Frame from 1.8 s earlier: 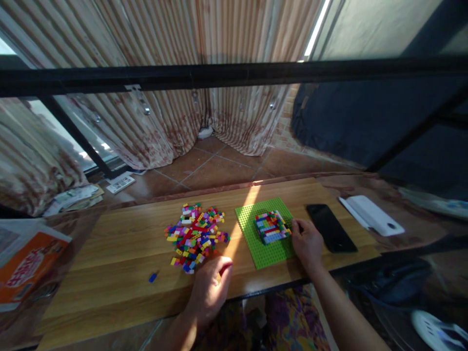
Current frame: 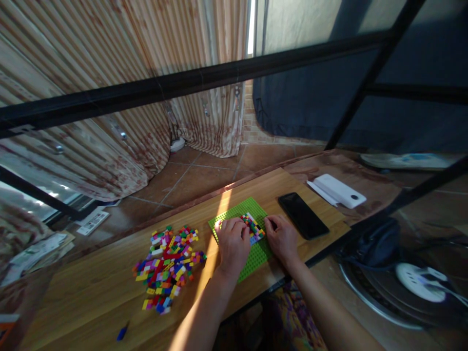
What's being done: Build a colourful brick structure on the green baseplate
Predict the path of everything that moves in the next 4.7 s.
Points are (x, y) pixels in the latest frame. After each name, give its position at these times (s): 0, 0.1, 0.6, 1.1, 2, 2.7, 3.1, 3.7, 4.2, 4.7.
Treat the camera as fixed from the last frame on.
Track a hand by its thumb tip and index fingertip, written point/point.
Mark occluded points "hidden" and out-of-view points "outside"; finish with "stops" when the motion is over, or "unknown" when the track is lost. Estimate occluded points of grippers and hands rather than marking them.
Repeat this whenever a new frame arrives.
left hand: (247, 228)/(249, 231) (247, 227)/(249, 231) (247, 227)/(251, 224) (249, 233)/(250, 220) (205, 256)/(209, 254) (247, 226)/(254, 227) (247, 226)/(252, 218) (248, 226)/(253, 216) (230, 241)/(231, 227) (177, 284)/(181, 274)

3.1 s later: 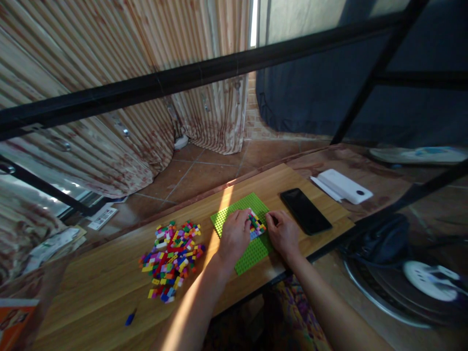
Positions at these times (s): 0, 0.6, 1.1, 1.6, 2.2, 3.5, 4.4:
left hand: (248, 221)/(253, 213) (249, 221)/(254, 211) (231, 235)/(232, 222) (180, 275)/(184, 266) (191, 273)/(191, 269) (250, 226)/(251, 219) (251, 228)/(254, 218)

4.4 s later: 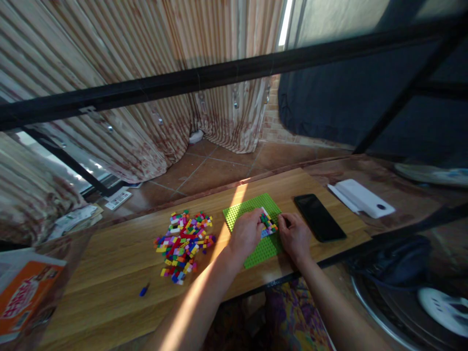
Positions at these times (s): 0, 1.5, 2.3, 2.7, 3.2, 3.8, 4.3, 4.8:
pile of colourful bricks: (184, 245) (182, 248) (183, 259) (181, 258) (186, 254) stops
long red brick: hidden hidden hidden hidden (194, 248) (256, 244) (270, 234) (255, 220)
left hand: (262, 226)/(266, 217) (147, 229)/(156, 220) unknown
right hand: (280, 216)/(278, 219) (195, 223)/(199, 212) (191, 231)/(189, 224) (196, 246)/(195, 237) (191, 248)/(191, 250) (260, 247)/(262, 242) (274, 238)/(276, 238) (258, 222)/(262, 227)

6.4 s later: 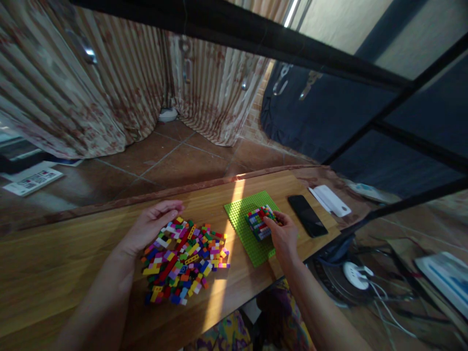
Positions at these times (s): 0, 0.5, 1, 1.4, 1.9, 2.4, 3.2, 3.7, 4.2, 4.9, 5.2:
small pink brick: (223, 265) (223, 265) (223, 265) (224, 266) (235, 252) (257, 242) (274, 223) stops
right hand: (265, 216)/(271, 213) (264, 216)/(271, 212) (275, 242)/(273, 238) (225, 272)/(222, 269) (239, 256)/(237, 256) (258, 245)/(257, 238) (277, 221)/(276, 221) (273, 221)/(273, 220) (272, 219)/(272, 218) (276, 225)/(275, 223) (274, 224)/(273, 225)

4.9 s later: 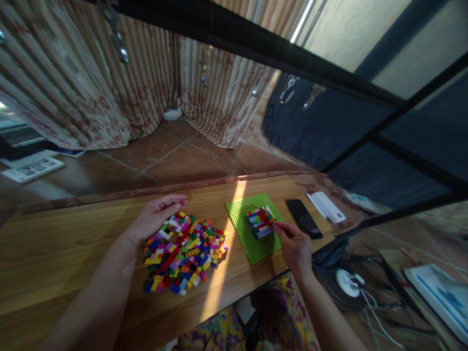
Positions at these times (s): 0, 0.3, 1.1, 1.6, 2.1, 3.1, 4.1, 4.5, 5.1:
right hand: (275, 225)/(274, 224) (273, 224)/(272, 226) (270, 222)/(272, 225) (272, 236)/(270, 234) (230, 252)/(225, 248) (241, 241)/(239, 243) (275, 228)/(275, 226) (273, 223)/(274, 223) (277, 224)/(278, 223)

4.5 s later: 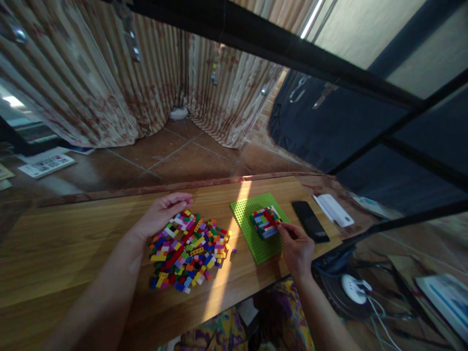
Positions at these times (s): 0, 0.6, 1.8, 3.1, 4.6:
small purple brick: (235, 252) (235, 252) (235, 252) (231, 249) (266, 215)
right hand: (278, 224)/(279, 224) (282, 226)/(283, 225) (265, 210)/(265, 212) (233, 249)/(230, 250) (268, 218)/(265, 217)

